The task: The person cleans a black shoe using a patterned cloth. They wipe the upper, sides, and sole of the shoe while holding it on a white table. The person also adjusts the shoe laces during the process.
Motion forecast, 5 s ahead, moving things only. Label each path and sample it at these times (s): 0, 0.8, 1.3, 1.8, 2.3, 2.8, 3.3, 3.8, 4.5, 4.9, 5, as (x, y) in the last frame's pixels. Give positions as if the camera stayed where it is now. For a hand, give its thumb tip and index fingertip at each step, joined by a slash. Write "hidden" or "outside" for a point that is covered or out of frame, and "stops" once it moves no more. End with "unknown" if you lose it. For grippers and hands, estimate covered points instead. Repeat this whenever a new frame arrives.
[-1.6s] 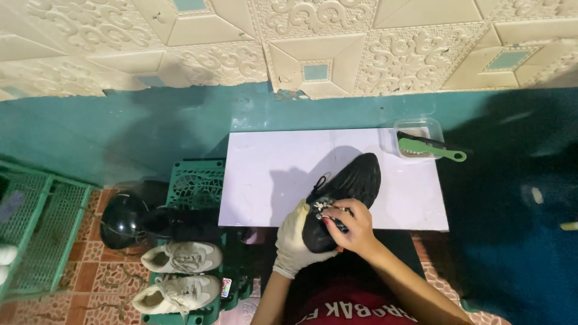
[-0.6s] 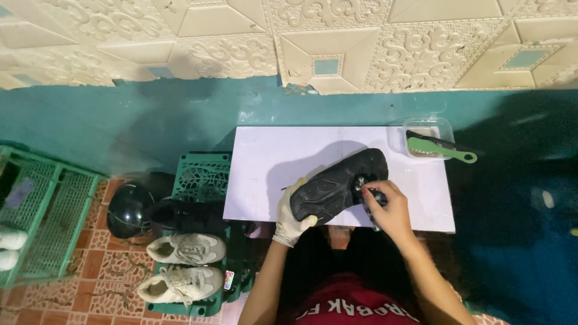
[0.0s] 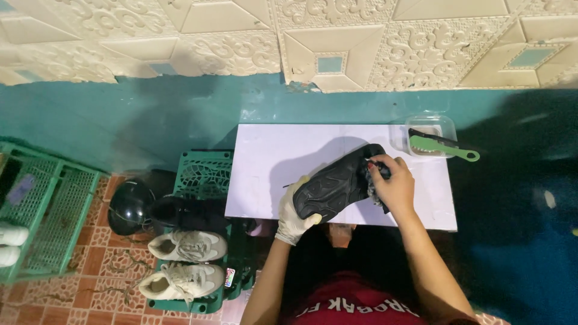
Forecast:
black sneaker: (338, 182) (342, 185) (341, 179) (340, 180) (344, 181) (343, 179) (344, 177) (347, 173) (339, 174) stops
dark patterned cloth: (377, 179) (379, 222) (372, 176) (371, 171) (373, 206) (388, 164) (381, 197) (318, 202) (377, 136) (352, 170) (337, 187)
right hand: (371, 168)/(372, 162) (369, 208)/(368, 202) (367, 173)/(368, 168) (368, 164)/(371, 164) (365, 199)/(367, 197) (380, 146)/(385, 146) (373, 193)/(378, 194) (315, 211)/(315, 207) (379, 125)/(382, 126) (346, 174)/(349, 172) (332, 192)/(334, 190)

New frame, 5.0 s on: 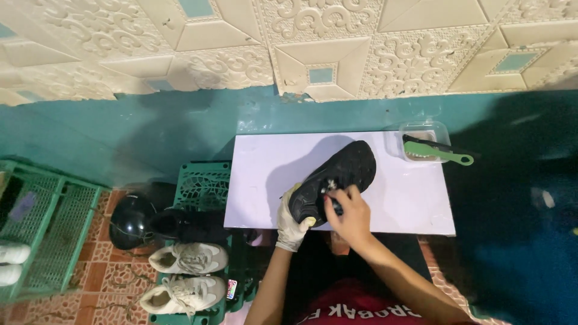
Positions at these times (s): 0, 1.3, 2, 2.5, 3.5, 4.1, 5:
dark patterned cloth: (331, 193) (357, 151) (372, 175) (316, 223) (367, 143) (340, 196) (335, 172)
left hand: (314, 220)/(295, 186) (318, 216)/(298, 181) (316, 214)/(299, 182) (310, 197)/(312, 196) (314, 210)/(298, 181) (312, 210)/(297, 181) (320, 213)/(301, 182)
right hand: (327, 199)/(329, 197) (355, 143)/(354, 142) (377, 166)/(378, 162) (315, 224)/(308, 215) (370, 134)/(372, 132) (337, 196)/(335, 188) (333, 168)/(332, 163)

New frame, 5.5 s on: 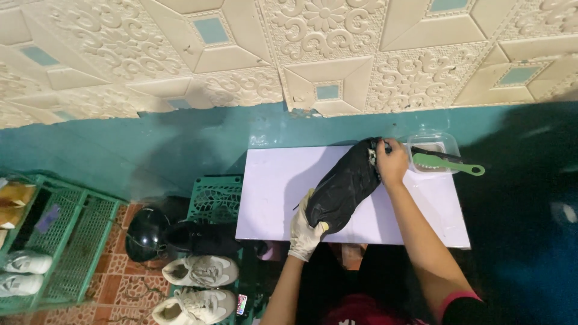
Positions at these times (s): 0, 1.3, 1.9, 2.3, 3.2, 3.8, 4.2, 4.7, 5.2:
black sneaker: (344, 187) (345, 178) (341, 184) (337, 187) (341, 192) (334, 196) (329, 192) (326, 193) (255, 192)
dark patterned cloth: (377, 153) (321, 201) (370, 150) (358, 177) (367, 197) (409, 224) (444, 195) (379, 173) (335, 157)
left hand: (328, 220)/(309, 190) (316, 201)/(308, 186) (327, 214)/(308, 186) (324, 215)/(307, 188) (329, 222)/(311, 192) (315, 231)/(302, 200) (324, 237)/(306, 205) (322, 239)/(301, 206) (270, 229)/(243, 217)
right hand: (382, 140)/(383, 140) (322, 196)/(320, 189) (371, 141)/(374, 137) (359, 169)/(360, 166) (366, 187)/(366, 180) (413, 216)/(414, 209) (445, 192)/(456, 190) (380, 178)/(383, 166) (333, 162)/(338, 149)

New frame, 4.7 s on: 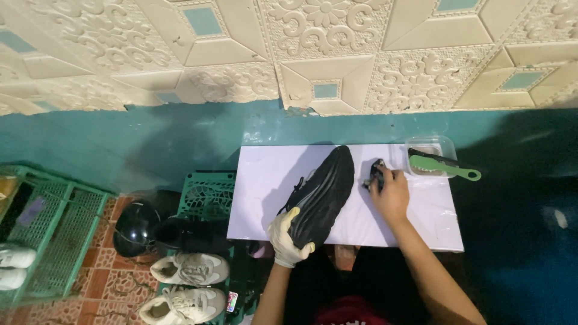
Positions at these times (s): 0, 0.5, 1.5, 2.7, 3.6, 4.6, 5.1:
black sneaker: (321, 197) (247, 195) (225, 192) (302, 202) (315, 198) (351, 210) (353, 207)
dark patterned cloth: (375, 176) (331, 158) (281, 202) (370, 182) (354, 253) (409, 287) (405, 287)
left hand: (316, 245)/(295, 209) (262, 233)/(234, 220) (261, 217)/(225, 215) (319, 243)/(314, 235) (328, 245)/(329, 227) (353, 259)/(339, 243) (342, 249)/(328, 226)
right hand: (375, 181)/(379, 169) (329, 163)/(334, 150) (283, 211)/(280, 200) (369, 188)/(374, 174) (353, 255)/(344, 241) (399, 277)/(382, 273) (395, 276)/(378, 272)

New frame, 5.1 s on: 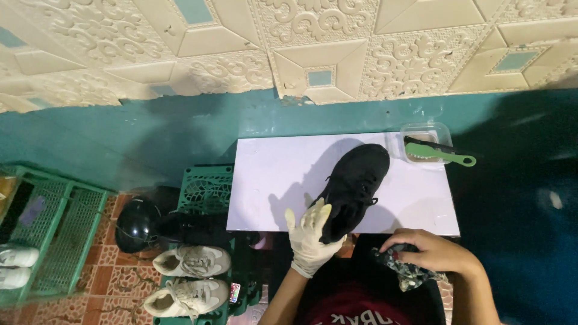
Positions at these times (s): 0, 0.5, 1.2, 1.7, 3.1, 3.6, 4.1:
black sneaker: (353, 190) (344, 192) (349, 191) (345, 186) (348, 179) (345, 189) (349, 176)
dark patterned cloth: (406, 265) (407, 268) (414, 278) (374, 231) (327, 202) (342, 138) (315, 189)
left hand: (343, 232)/(328, 209) (341, 247)/(346, 220) (332, 182)/(334, 182) (349, 232)/(306, 186) (347, 224)/(312, 191) (348, 227)/(312, 194) (346, 229)/(306, 195)
right hand: (396, 256)/(379, 253) (397, 257)/(381, 253) (404, 268)/(387, 262) (367, 221)/(356, 214) (322, 189)/(323, 188) (339, 136)/(340, 137) (313, 189)/(314, 186)

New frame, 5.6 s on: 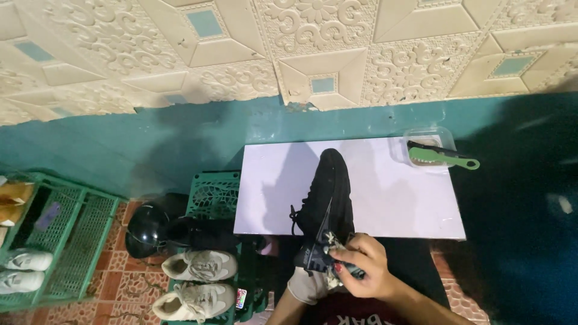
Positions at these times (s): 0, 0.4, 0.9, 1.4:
black sneaker: (326, 209) (347, 219) (345, 229) (335, 224)
dark patterned cloth: (340, 258) (330, 229) (371, 180) (335, 246)
left hand: (325, 276)/(335, 272) (366, 292)/(357, 277) (362, 287)/(360, 282) (365, 281)/(361, 280)
right hand: (339, 261)/(333, 254) (337, 223)/(330, 218) (375, 172)/(373, 169) (336, 247)/(332, 238)

